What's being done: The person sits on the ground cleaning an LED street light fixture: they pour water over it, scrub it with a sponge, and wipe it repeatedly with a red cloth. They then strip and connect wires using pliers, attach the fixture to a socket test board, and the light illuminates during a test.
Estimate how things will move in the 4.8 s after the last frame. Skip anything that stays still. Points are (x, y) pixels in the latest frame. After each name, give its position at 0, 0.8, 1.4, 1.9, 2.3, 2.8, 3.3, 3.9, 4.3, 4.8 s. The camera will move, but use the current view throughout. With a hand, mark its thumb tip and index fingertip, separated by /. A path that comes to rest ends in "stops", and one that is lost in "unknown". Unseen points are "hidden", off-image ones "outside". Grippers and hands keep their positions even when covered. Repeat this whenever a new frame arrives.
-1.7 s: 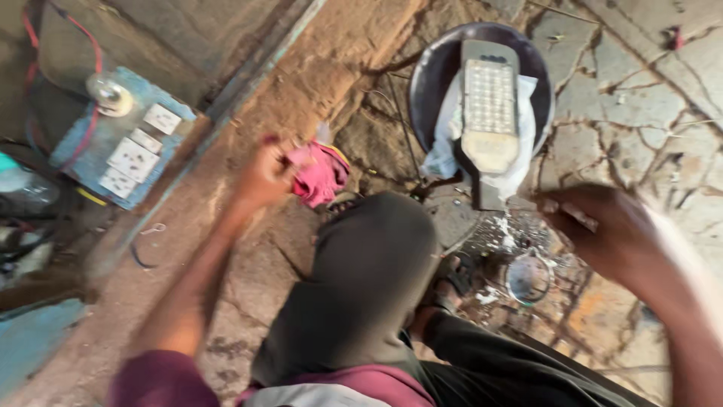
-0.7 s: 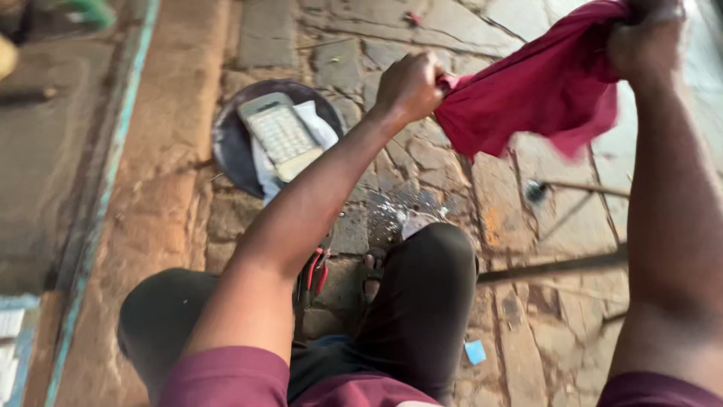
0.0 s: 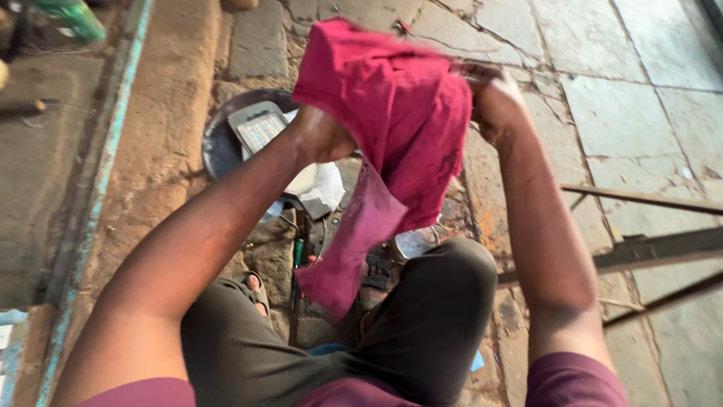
red cloth: (390, 124) (398, 115) (344, 152) (281, 164) (278, 180) (276, 131) (302, 134) (270, 192) (293, 138) (283, 136)
grey LED street light fixture: (269, 138) (269, 138) (273, 165) (262, 153) (261, 150) (261, 168) (261, 168) (273, 161) (266, 175) (266, 176)
left hand: (348, 72)/(392, 84) (333, 209)/(314, 225) (258, 239)/(226, 210) (250, 239)/(231, 207) (252, 236)/(242, 213) (251, 243)/(229, 212) (251, 241)/(226, 206) (250, 245)/(231, 218) (253, 240)/(232, 212) (252, 237)/(231, 206)
right hand: (462, 68)/(451, 54) (401, 89)/(408, 72) (333, 113)/(334, 100) (272, 185)/(264, 164) (281, 178)/(270, 161) (268, 150)/(262, 139) (292, 168)/(283, 151) (284, 201)/(275, 189) (293, 151)/(278, 135) (277, 163)/(265, 142)

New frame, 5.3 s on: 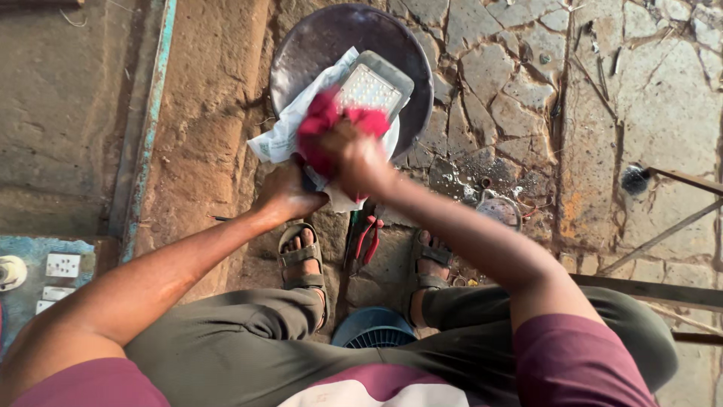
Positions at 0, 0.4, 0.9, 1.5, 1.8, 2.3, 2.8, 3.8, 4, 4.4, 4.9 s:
red cloth: (333, 128) (433, 191) (717, 258) outside outside (522, 252) (461, 263) (225, 305) (220, 318) (216, 315) (225, 311)
grey LED street light fixture: (361, 107) (345, 119) (353, 137) stops
small blue sponge: hidden hidden hidden (521, 348) (521, 348) (521, 348) (511, 342) (520, 226) (515, 232) (511, 172) (340, 153)
left hand: (322, 198)/(305, 182) (321, 196)/(283, 156) (417, 202)/(397, 181) (474, 218)/(467, 217) (471, 219)/(465, 221) (525, 238)/(526, 236) unknown
right hand: (347, 153)/(324, 127) (430, 186)/(408, 164) outside outside/(562, 402) (492, 392)/(490, 382) (535, 273)/(548, 258) (507, 331)/(521, 348) (525, 224)/(520, 224) (524, 224)/(515, 222) (497, 162)/(500, 164) (359, 148)/(344, 140)

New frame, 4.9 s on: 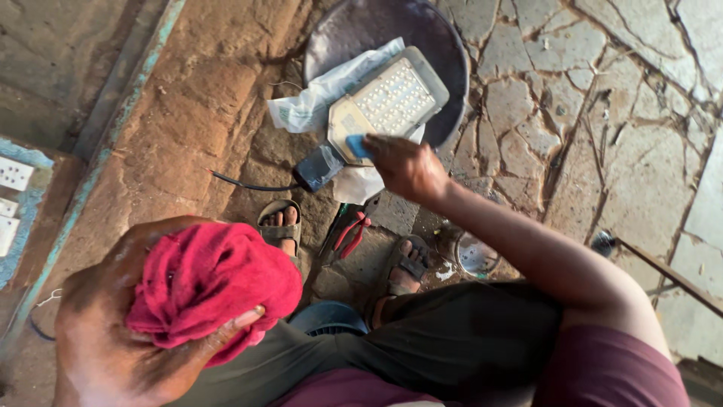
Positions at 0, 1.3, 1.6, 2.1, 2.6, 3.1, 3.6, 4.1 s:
red cloth: (215, 285) (222, 280) (223, 275) (228, 274) (219, 271) (218, 276) (224, 279) (229, 274)
small blue sponge: (358, 146) (362, 133) (360, 125) (351, 114) (361, 131) (394, 136) (395, 110) (399, 102)
left hand: (246, 308)/(208, 231) (256, 301)/(213, 222) (259, 296)/(215, 221) (262, 295)/(221, 222) (254, 296)/(213, 221) (247, 300)/(207, 221) (239, 314)/(207, 219) (242, 305)/(220, 217)
right hand: (377, 146)/(364, 133) (366, 133)/(363, 102) (360, 129)/(358, 106) (352, 122)/(350, 105) (358, 145)/(357, 137) (388, 147)/(385, 142) (403, 114)/(396, 104) (406, 109)/(398, 107)

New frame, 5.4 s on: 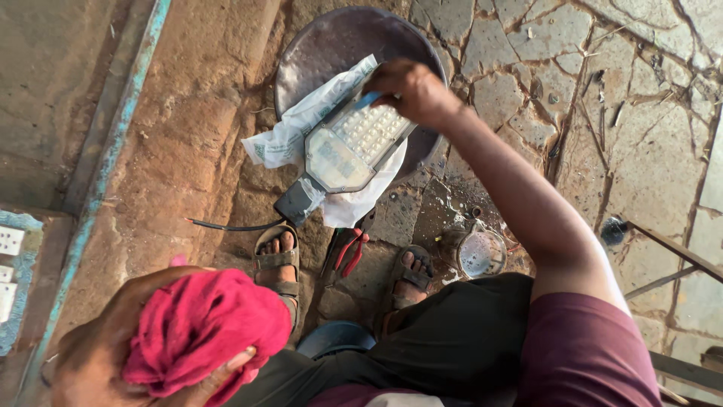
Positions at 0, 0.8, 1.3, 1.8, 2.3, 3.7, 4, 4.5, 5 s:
red cloth: (209, 328) (7, 311) (94, 278) (205, 291) (343, 307) (264, 130) (247, 139) (434, 110) (380, 124)
left hand: (236, 358)/(185, 279) (89, 320)/(30, 292) (154, 300)/(69, 273) unknown
right hand: (374, 99)/(368, 91) (163, 245)/(162, 241) (295, 264)/(292, 246) outside outside (426, 171)/(432, 169) (372, 129)/(364, 120) (434, 88)/(440, 55) (374, 133)/(385, 96)

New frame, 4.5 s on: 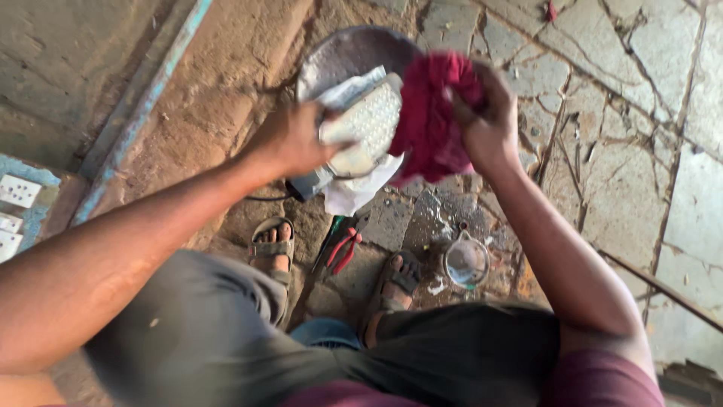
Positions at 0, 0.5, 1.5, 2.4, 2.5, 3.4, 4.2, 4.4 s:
red cloth: (435, 113) (384, 130) (372, 126) (416, 119) (407, 100) (368, 108) (371, 143) (409, 121)
left hand: (353, 149)/(327, 126) (318, 201)/(303, 155) (322, 204)/(310, 152) (324, 201)/(309, 160) (323, 200)/(309, 157) stops
right hand: (436, 94)/(443, 69) (378, 138)/(391, 106) (373, 127)/(361, 111) (415, 124)/(407, 97) (411, 107)/(408, 79) (380, 119)/(353, 108) (363, 160)/(345, 133) (399, 141)/(388, 112)

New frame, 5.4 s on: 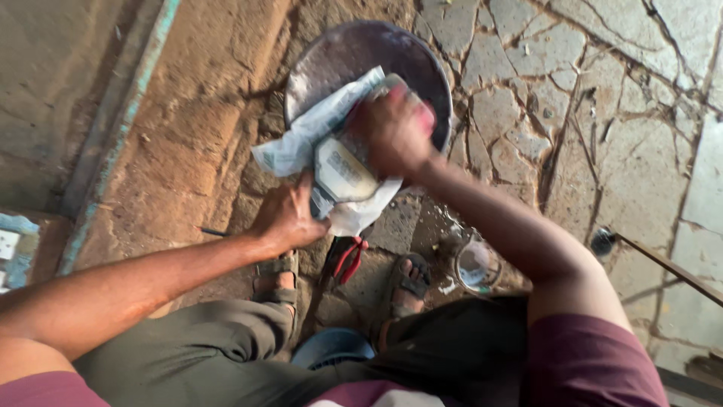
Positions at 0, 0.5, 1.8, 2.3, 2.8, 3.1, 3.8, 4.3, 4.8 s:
red cloth: (390, 116) (366, 174) (423, 125) (347, 197) (399, 115) (342, 163) (378, 237) outside (502, 225)
grey LED street light fixture: (356, 150) (368, 140) (358, 146) (364, 140) (351, 147) (364, 139) (363, 136) (495, 117) (568, 46)
left hand: (327, 218)/(308, 173) (324, 226)/(303, 186) (317, 223)/(296, 175) (319, 225)/(298, 186) (316, 224)/(296, 182) (315, 226)/(297, 187) (319, 211)/(306, 180) (344, 268)/(340, 194) (380, 244)/(375, 176)
right hand: (382, 144)/(365, 116) (351, 210)/(325, 193) (417, 124)/(409, 103) (353, 226)/(325, 207) (385, 135)/(389, 99) (337, 201)/(313, 177) (382, 231)/(351, 201) (706, 236)/outside (472, 210)/(482, 197)

